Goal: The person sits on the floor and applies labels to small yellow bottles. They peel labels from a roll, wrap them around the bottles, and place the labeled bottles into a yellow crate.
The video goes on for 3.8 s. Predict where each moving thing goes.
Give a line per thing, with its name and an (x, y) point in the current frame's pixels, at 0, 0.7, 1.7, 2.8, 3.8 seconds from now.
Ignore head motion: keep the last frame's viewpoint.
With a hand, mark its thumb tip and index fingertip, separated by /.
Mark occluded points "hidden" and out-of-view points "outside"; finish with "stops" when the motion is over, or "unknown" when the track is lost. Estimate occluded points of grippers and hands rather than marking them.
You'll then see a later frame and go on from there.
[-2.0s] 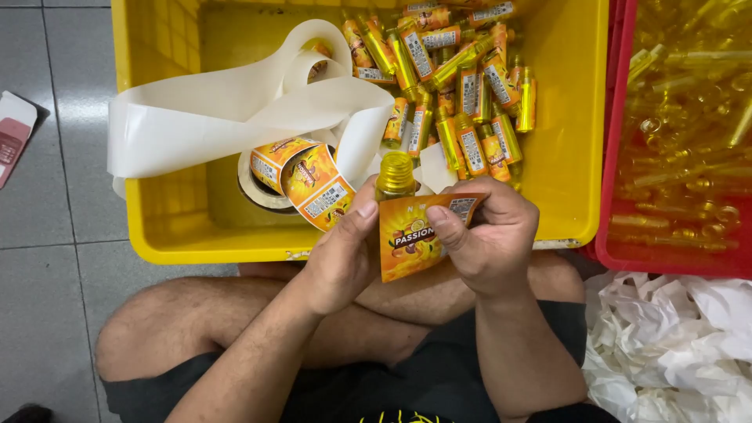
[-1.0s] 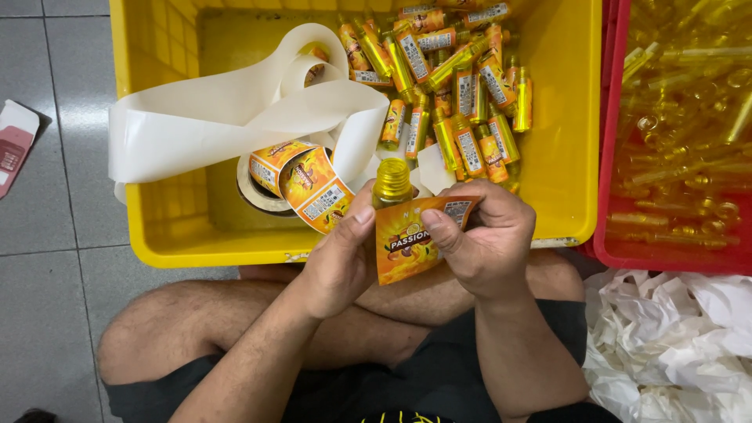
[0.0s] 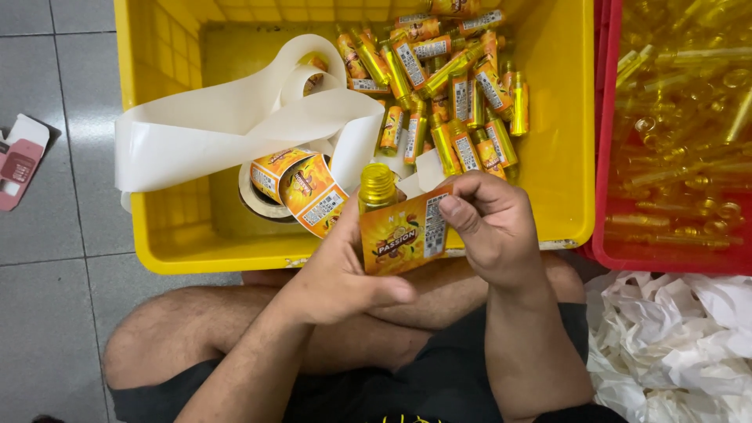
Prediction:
small yellow bottle: (378, 206) (379, 211) (366, 185) (406, 217) (377, 196)
orange Passion label: (404, 234) (406, 232) (392, 197) (419, 221) (383, 200)
left hand: (413, 305)/(402, 186) (355, 211)/(393, 182) (366, 202)/(374, 150) (400, 244)/(413, 202) (386, 218)/(387, 178)
right hand: (448, 199)/(443, 210) (446, 197)/(452, 215) (427, 183)/(406, 168) (434, 192)/(438, 208) (389, 199)/(400, 161)

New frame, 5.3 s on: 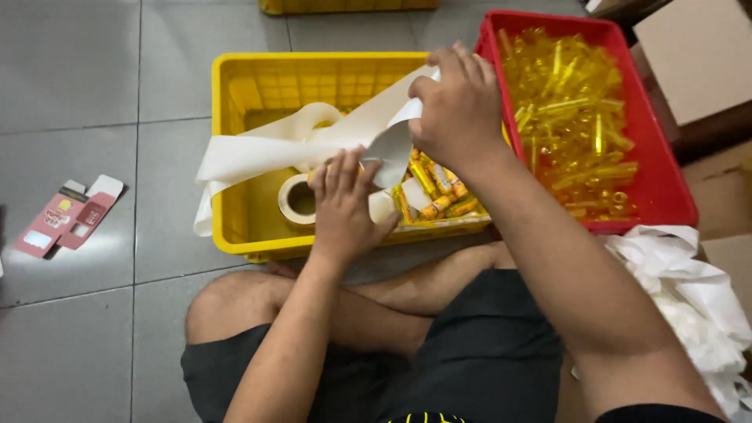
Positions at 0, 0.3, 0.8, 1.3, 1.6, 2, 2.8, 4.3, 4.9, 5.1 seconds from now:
label roll with trailing backing strip: (305, 197) (347, 192) (331, 188) (341, 174) (319, 207) (318, 207) (350, 212) (308, 208) stops
orange Passion label: hidden hidden hidden hidden (331, 139) (330, 136) (353, 137) (585, 154) (595, 138) (607, 155)
left hand: (397, 211)/(376, 159) (349, 193)/(341, 198) (246, 86)/(250, 70) (308, 120)/(312, 116) (300, 173)/(295, 177) (296, 173)/(295, 147) (352, 166)/(343, 171) (571, 162)/(564, 129) (562, 156)/(563, 153) (575, 155)/(579, 144)
right hand: (422, 109)/(420, 96) (526, 73)/(492, 36) (517, 137)/(472, 107) (391, 195)/(397, 145) (399, 214)/(404, 220) (398, 219)/(400, 223) (355, 171)/(360, 140) (582, 170)/(572, 169) (575, 180)/(603, 147) (581, 185)/(611, 152)

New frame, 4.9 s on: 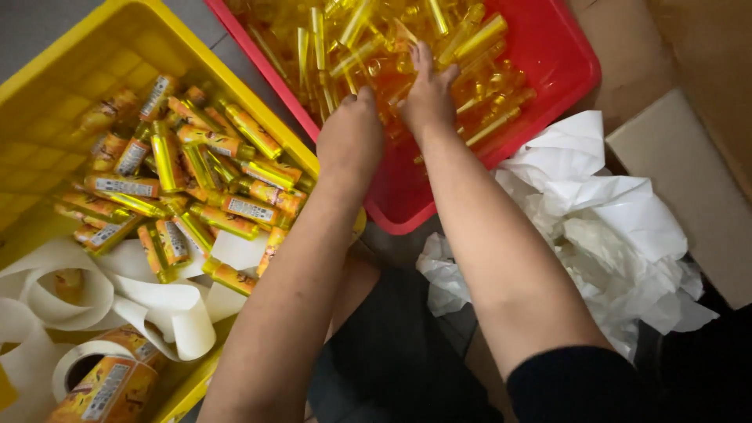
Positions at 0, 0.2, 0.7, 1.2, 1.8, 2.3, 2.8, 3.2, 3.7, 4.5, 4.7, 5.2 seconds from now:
orange Passion label: (407, 33) (434, 51) (267, 203) outside (71, 330) (132, 249) (111, 296) (202, 179) outside outside outside outside
small yellow bottle: hidden hidden (229, 233) outside outside outside outside outside outside outside outside outside
small yellow bottle: hidden hidden (204, 241) outside outside (127, 367) outside outside outside hidden hidden hidden
left hand: (365, 118)/(365, 108) (369, 125)/(367, 101) (249, 257)/(235, 222) outside/(78, 414) outside outside/(99, 421) outside outside/(70, 422) outside outside outside outside
right hand: (416, 107)/(424, 40) (426, 111)/(436, 44) (264, 287)/(262, 186) outside (125, 422)/(108, 381) (182, 334)/(184, 253) (154, 380)/(144, 327) (208, 263)/(231, 198) outside/(112, 403) outside outside outside

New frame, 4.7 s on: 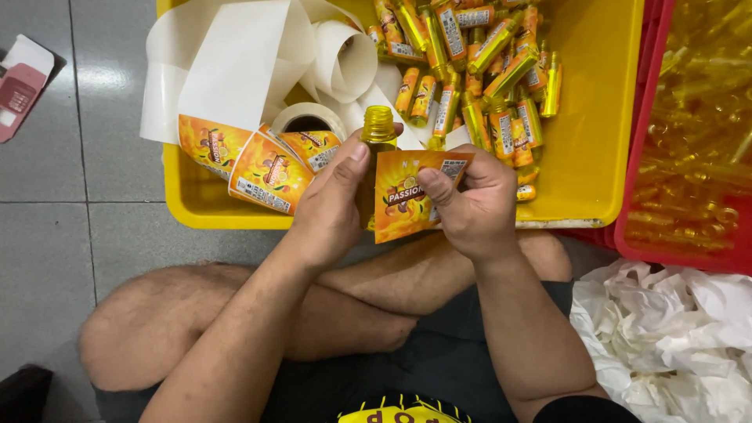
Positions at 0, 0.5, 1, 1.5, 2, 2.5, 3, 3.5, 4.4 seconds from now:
small yellow bottle: (377, 150) (378, 151) (382, 152) (384, 153) (388, 153) (380, 162) (378, 166) (383, 167) (407, 188)
left hand: (356, 152)/(396, 124) (355, 155)/(397, 127) (358, 158)/(399, 130) (358, 160)/(402, 132) (364, 163)/(411, 133) (397, 195)/(402, 138) (386, 173)/(407, 168) (403, 223)/(404, 137) (405, 241)/(424, 164)
right hand: (427, 170)/(428, 180) (426, 172)/(429, 182) (425, 174)/(428, 182) (424, 175)/(428, 182) (425, 178)/(425, 178) (446, 165)/(424, 174) (440, 161)/(435, 192) (451, 157)/(444, 172) (455, 165)/(453, 175)

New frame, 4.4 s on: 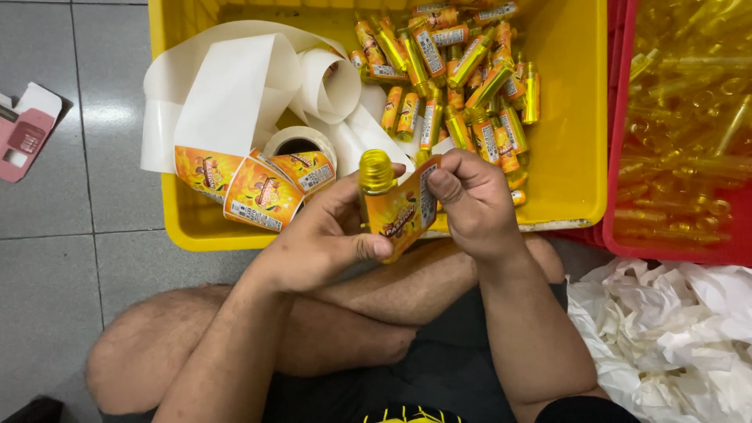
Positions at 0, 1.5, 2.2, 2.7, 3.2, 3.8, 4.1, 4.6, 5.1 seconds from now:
label roll with trailing backing strip: (300, 156) (300, 156) (300, 156) (300, 156) (302, 159) (319, 184) (300, 166) (298, 162) (301, 159)
orange Passion label: (403, 214) (387, 196) (364, 197) (415, 109) outside stops
small yellow bottle: (381, 202) (381, 184) (355, 192) (406, 103) outside stops
left hand: (388, 253)/(404, 178) (371, 212)/(385, 169) (378, 210)/(373, 173) (363, 196)/(318, 108) (271, 188)/(229, 169) (353, 235)/(329, 189) (296, 180)/(250, 152) (339, 233)/(360, 187) (305, 226)/(288, 233)
right hand: (435, 177)/(435, 188) (412, 170)/(419, 192) (400, 176)/(402, 168) (453, 141)/(454, 116) (384, 164)/(395, 125) (400, 155)/(407, 112) (411, 139)/(409, 109) (447, 129)/(440, 88) (607, 112)/(622, 45)

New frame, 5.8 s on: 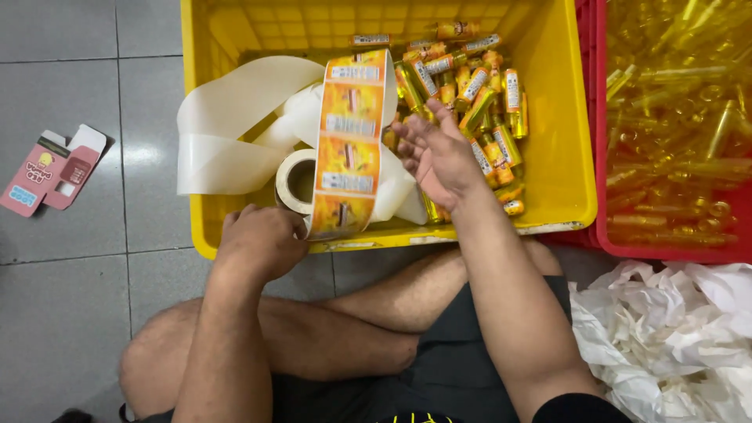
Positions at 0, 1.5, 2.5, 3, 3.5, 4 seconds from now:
label roll with trailing backing strip: (308, 182) (312, 201) (319, 170) stops
orange Passion label: hidden (340, 154) (386, 195) (689, 161) (690, 145) (743, 168)
left hand: (297, 243)/(301, 248) (330, 198)/(320, 206) (364, 194)/(338, 152) (658, 199)/(676, 135) (656, 178)/(658, 168) (655, 198)/(671, 163)
right hand: (417, 118)/(429, 103) (338, 189)/(336, 170) (419, 223)/(442, 173) (696, 175)/(678, 177) (635, 171)/(699, 157) (731, 193)/outside

